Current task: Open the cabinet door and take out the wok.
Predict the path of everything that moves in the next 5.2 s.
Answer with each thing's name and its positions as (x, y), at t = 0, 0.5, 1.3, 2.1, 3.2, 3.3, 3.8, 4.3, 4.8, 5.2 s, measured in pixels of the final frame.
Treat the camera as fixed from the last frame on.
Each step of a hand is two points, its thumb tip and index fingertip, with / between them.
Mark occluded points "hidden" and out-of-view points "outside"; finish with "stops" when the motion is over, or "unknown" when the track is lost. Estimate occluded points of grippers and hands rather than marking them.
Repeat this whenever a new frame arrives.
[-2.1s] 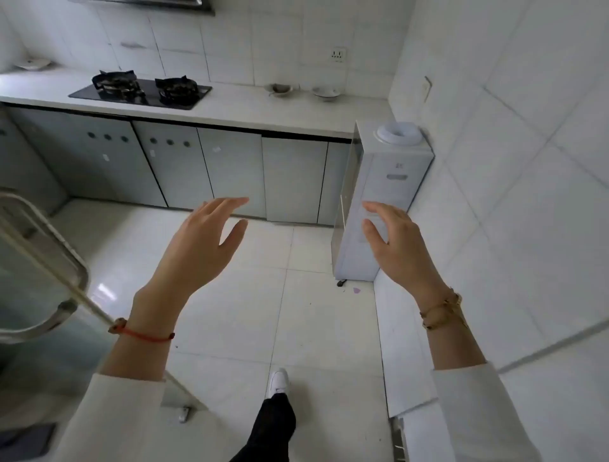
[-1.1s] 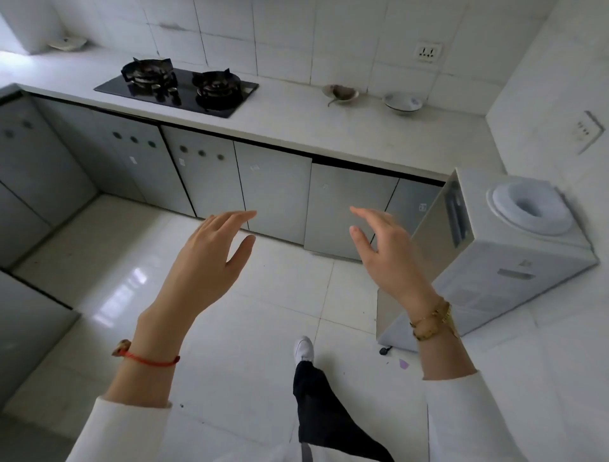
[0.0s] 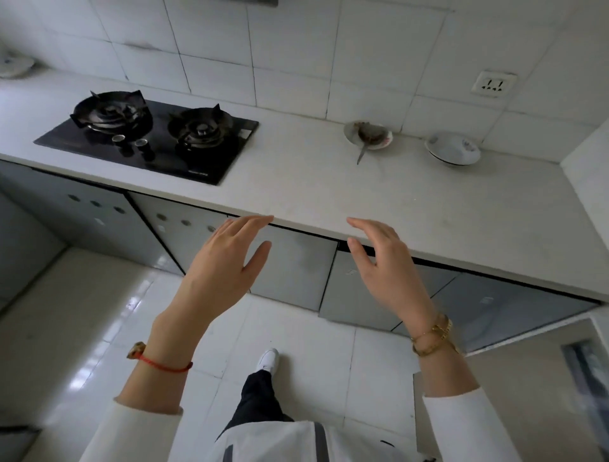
gray cabinet door with black trim: (357, 295) (357, 295) (357, 295) (357, 295) (357, 295) (357, 295) (357, 295) (369, 294) (363, 303) (363, 316)
left hand: (268, 243)/(270, 216) (260, 170)/(271, 154) (275, 166)/(287, 153) (278, 211)/(291, 199) (288, 284)/(294, 274) (293, 283)/(298, 273) (317, 276)/(322, 264) (323, 275)/(328, 259) (321, 284)/(329, 277) (331, 306)/(329, 306)
right hand: (350, 239)/(348, 221) (318, 187)/(323, 177) (328, 187)/(335, 178) (331, 233)/(338, 225) (325, 299)/(330, 292) (327, 295)/(332, 287) (341, 258)/(343, 255) (341, 249)/(337, 252) (337, 263)/(337, 268) (341, 285)/(343, 291)

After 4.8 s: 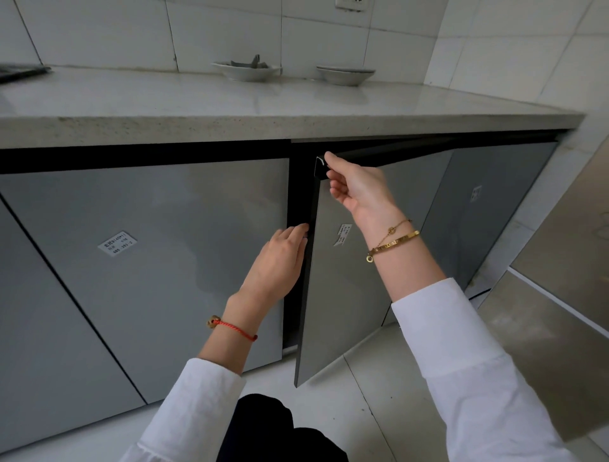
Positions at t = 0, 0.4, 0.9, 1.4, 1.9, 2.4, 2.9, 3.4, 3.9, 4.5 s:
gray cabinet door with black trim: (362, 267) (381, 278) (404, 303) (448, 300) (468, 296) (478, 281) (475, 277) (472, 282) (495, 277) (495, 277)
left hand: (303, 238)/(307, 225) (350, 256)/(342, 261) (426, 292)/(416, 285) (520, 325)/(505, 308) (588, 335)/(603, 279) (607, 325)/outside outside (588, 317)/(607, 265) (507, 283)/(525, 233) (372, 256)/(374, 217)
right hand: (322, 157)/(327, 168) (362, 176)/(369, 189) (448, 203)/(450, 220) (575, 224)/(568, 207) outside outside outside outside (606, 227)/outside (425, 233)/(426, 216)

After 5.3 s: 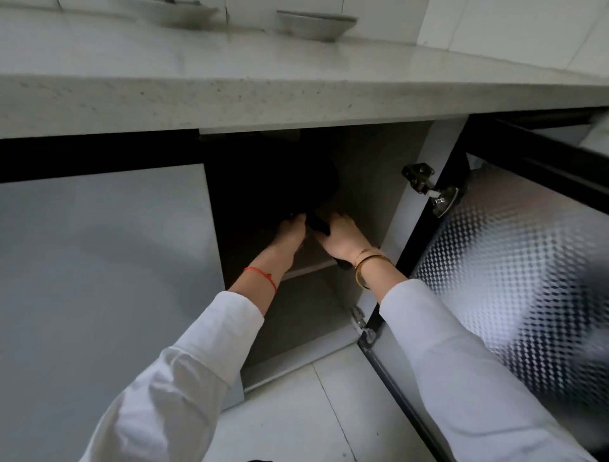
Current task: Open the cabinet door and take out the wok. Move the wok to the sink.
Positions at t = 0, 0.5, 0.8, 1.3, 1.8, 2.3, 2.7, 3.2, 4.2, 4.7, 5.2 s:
black wok: (266, 179) (263, 181) (266, 180) (280, 207) (316, 246) (370, 234) (517, 195) hidden hidden hidden hidden
left hand: (302, 215)/(305, 219) (309, 215)/(315, 221) (309, 219)/(317, 219) (321, 259)/(331, 262) (355, 324)/(368, 332) (401, 388)/(422, 388) outside unknown
right hand: (313, 229)/(323, 222) (306, 234)/(311, 241) (306, 238)/(310, 242) (319, 280)/(318, 270) (351, 355)/(351, 357) (409, 448)/outside unknown

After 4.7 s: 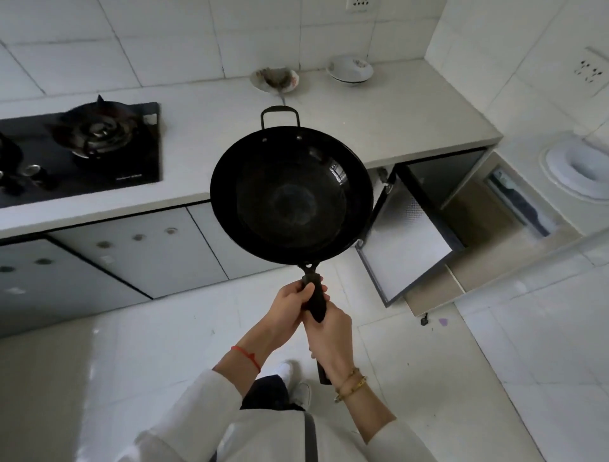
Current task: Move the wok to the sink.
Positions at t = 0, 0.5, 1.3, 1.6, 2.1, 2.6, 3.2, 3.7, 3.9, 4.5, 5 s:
black wok: (291, 195) (163, 221) outside outside outside outside outside outside outside outside outside
left hand: (312, 287)/(324, 283) (225, 301)/(237, 294) outside outside outside outside outside outside outside outside outside
right hand: (304, 306)/(305, 306) (222, 324)/(223, 326) outside outside outside outside outside outside outside outside outside

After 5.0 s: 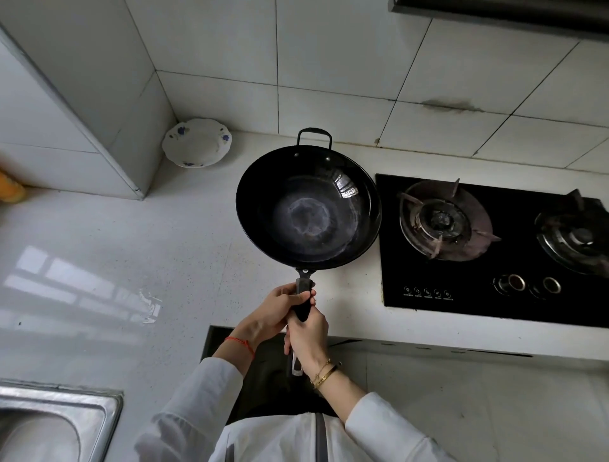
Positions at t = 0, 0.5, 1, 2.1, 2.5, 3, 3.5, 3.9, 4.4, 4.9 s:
left hand: (309, 296)/(316, 290) (312, 296)/(319, 288) (310, 296)/(318, 288) (269, 290)/(265, 266) (272, 304)/(269, 280) (275, 310)/(272, 287) (275, 304)/(272, 283) (284, 289)/(282, 286) (302, 288)/(305, 299) (307, 288)/(312, 297)
right hand: (291, 309)/(288, 318) (292, 307)/(291, 315) (293, 307)/(292, 315) (320, 302)/(327, 281) (331, 310)/(337, 288) (335, 313)/(339, 289) (328, 310)/(331, 290) (306, 299)/(318, 285) (290, 302)/(296, 305) (296, 300)/(288, 312)

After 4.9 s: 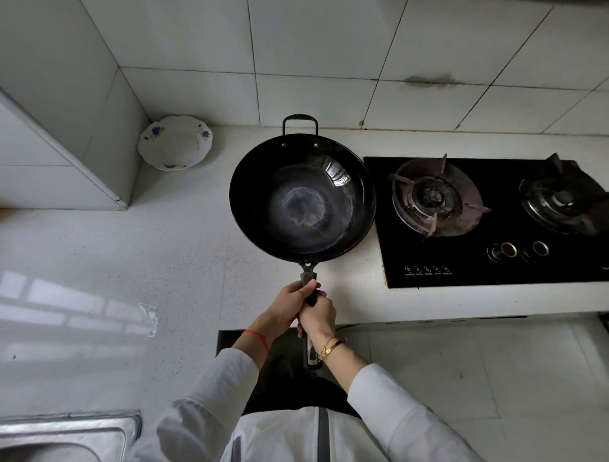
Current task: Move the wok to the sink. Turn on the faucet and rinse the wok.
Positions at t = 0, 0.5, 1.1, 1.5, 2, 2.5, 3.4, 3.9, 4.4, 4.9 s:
black wok: (303, 198) (302, 199) (274, 186) (242, 220) (176, 370) outside outside outside outside outside
left hand: (315, 282)/(320, 290) (315, 283)/(322, 289) (309, 283)/(316, 284) (325, 309)/(329, 308) (310, 406)/(314, 396) outside outside outside outside outside
right hand: (305, 295)/(298, 307) (306, 293)/(301, 298) (299, 295)/(296, 294) (315, 326)/(310, 327) (307, 423)/(303, 417) outside outside outside outside outside

